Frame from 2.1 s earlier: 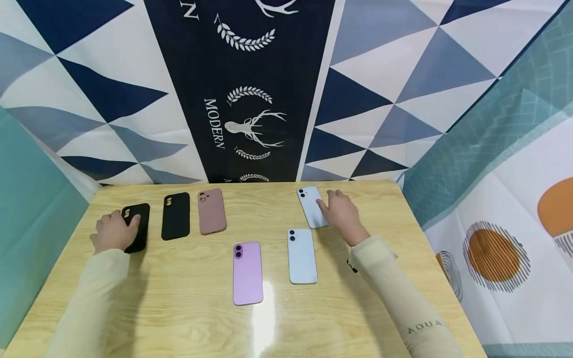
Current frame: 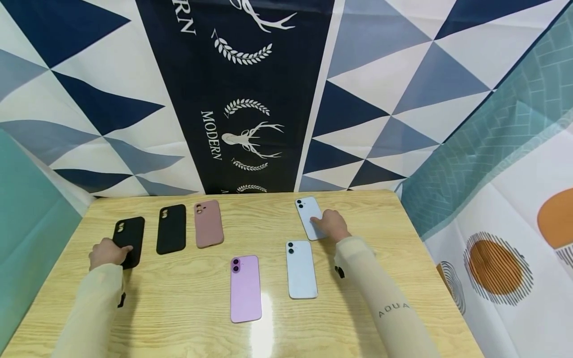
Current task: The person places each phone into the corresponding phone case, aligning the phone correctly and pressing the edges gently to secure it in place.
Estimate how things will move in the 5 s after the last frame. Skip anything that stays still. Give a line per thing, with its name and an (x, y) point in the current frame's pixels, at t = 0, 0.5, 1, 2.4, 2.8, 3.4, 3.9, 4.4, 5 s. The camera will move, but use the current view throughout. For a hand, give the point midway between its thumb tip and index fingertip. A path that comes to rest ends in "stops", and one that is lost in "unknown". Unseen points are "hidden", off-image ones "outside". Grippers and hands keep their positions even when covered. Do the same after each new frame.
black phone case: (128, 243) (128, 243) (127, 242) (127, 242) (130, 243) (130, 241) (129, 234) (137, 226) (160, 218)
left hand: (129, 247) (128, 246) (128, 248) (122, 243) (124, 244) (124, 244) (127, 238) (136, 230) (159, 219)
right hand: (327, 224) (322, 223) (320, 224) (333, 212) stops

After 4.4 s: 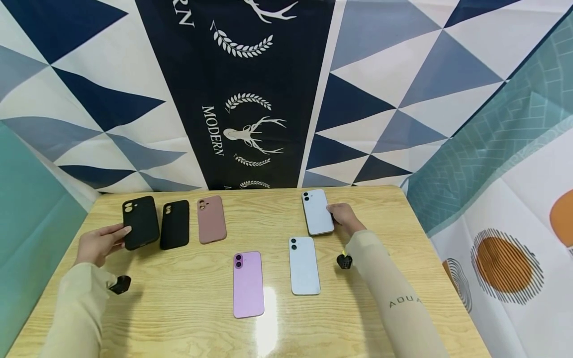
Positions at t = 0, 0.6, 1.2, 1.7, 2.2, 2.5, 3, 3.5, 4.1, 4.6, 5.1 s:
black phone case: (141, 222) (162, 214) (188, 207) (208, 206) (229, 207) (236, 207) (242, 207) (247, 207) (255, 206) (258, 206) (263, 207)
light blue phone: (318, 212) (313, 210) (310, 208) (309, 209) (306, 209) (305, 210) (303, 211) (299, 210) (298, 209) (292, 209) (290, 210)
left hand: (139, 226) (162, 215) (184, 210) (203, 208) (224, 208) (232, 209) (239, 209) (244, 208) (251, 208) (255, 208) (259, 209)
right hand: (338, 206) (334, 204) (330, 204) (329, 205) (326, 206) (326, 206) (323, 207) (320, 207) (317, 206) (313, 206) (309, 205)

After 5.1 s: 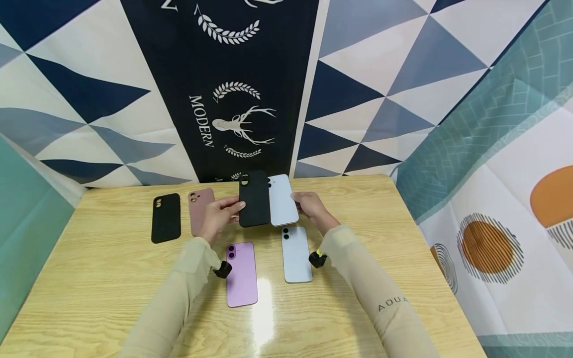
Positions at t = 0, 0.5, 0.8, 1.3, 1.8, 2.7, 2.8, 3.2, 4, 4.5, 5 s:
black phone case: (254, 198) (257, 198) (260, 200) (261, 200) (263, 200) stops
light blue phone: (282, 200) (281, 199) (279, 198) (279, 199) (281, 199) (285, 213) (285, 213) (288, 217) hidden hidden hidden
left hand: (251, 200) (255, 201) (256, 202) (258, 202) (259, 202) (264, 204) stops
right hand: (300, 195) (298, 195) (295, 196) (292, 196) (291, 196) (289, 198) (289, 198) (290, 197) (282, 195) (278, 199) (279, 199)

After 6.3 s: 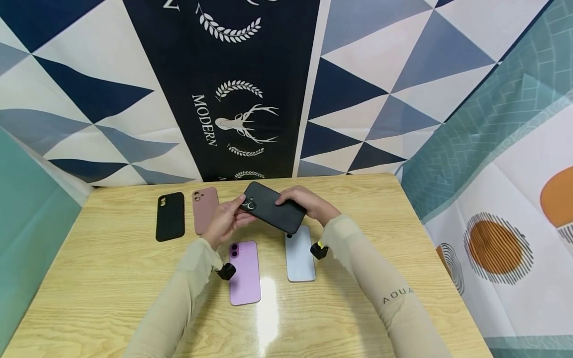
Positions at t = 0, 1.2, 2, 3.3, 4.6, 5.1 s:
black phone case: (273, 208) (253, 187) (251, 185) (253, 187) (247, 184) (252, 194)
left hand: (257, 197) (238, 189) (235, 188) (235, 188) (254, 193) (249, 199)
right hand: (284, 202) (285, 203) (282, 199) (280, 189) (272, 192) (276, 187)

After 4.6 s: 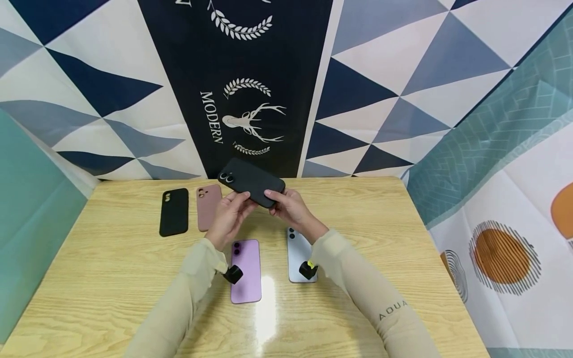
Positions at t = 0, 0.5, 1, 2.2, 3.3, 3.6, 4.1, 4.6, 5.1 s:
black phone case: (252, 183) (256, 193) (258, 203) (257, 181) (250, 178) (248, 178) (247, 179) (251, 179) (256, 179)
left hand: (259, 192) (254, 197) (256, 198) (250, 189) (243, 187) (242, 188) (242, 188) (244, 189) (247, 189)
right hand: (277, 192) (281, 187) (285, 186) (286, 181) (289, 190) (289, 189) (289, 189) (275, 193) (275, 192)

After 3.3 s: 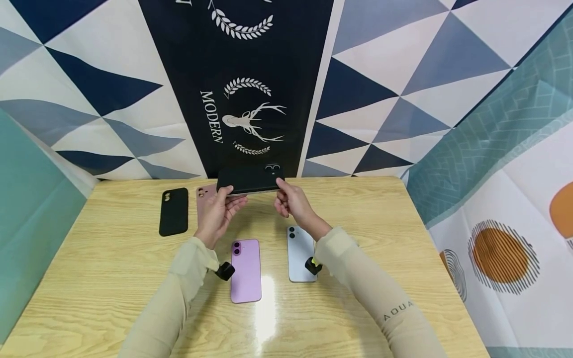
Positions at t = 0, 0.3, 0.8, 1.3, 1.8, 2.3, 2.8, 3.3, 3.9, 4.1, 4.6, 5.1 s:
black phone case: (251, 178) (249, 178) (247, 179) (252, 179) (256, 178) (259, 180) (261, 182) (269, 182) (274, 181) (274, 181) (270, 185) (264, 179)
left hand: (243, 187) (242, 187) (242, 188) (244, 189) (248, 189) (252, 190) (254, 192) (258, 199) stops
right hand: (289, 190) (290, 189) (290, 188) (276, 193) (275, 192) (268, 194) (266, 198) (275, 196) (267, 199) (267, 199) (271, 203) (282, 182)

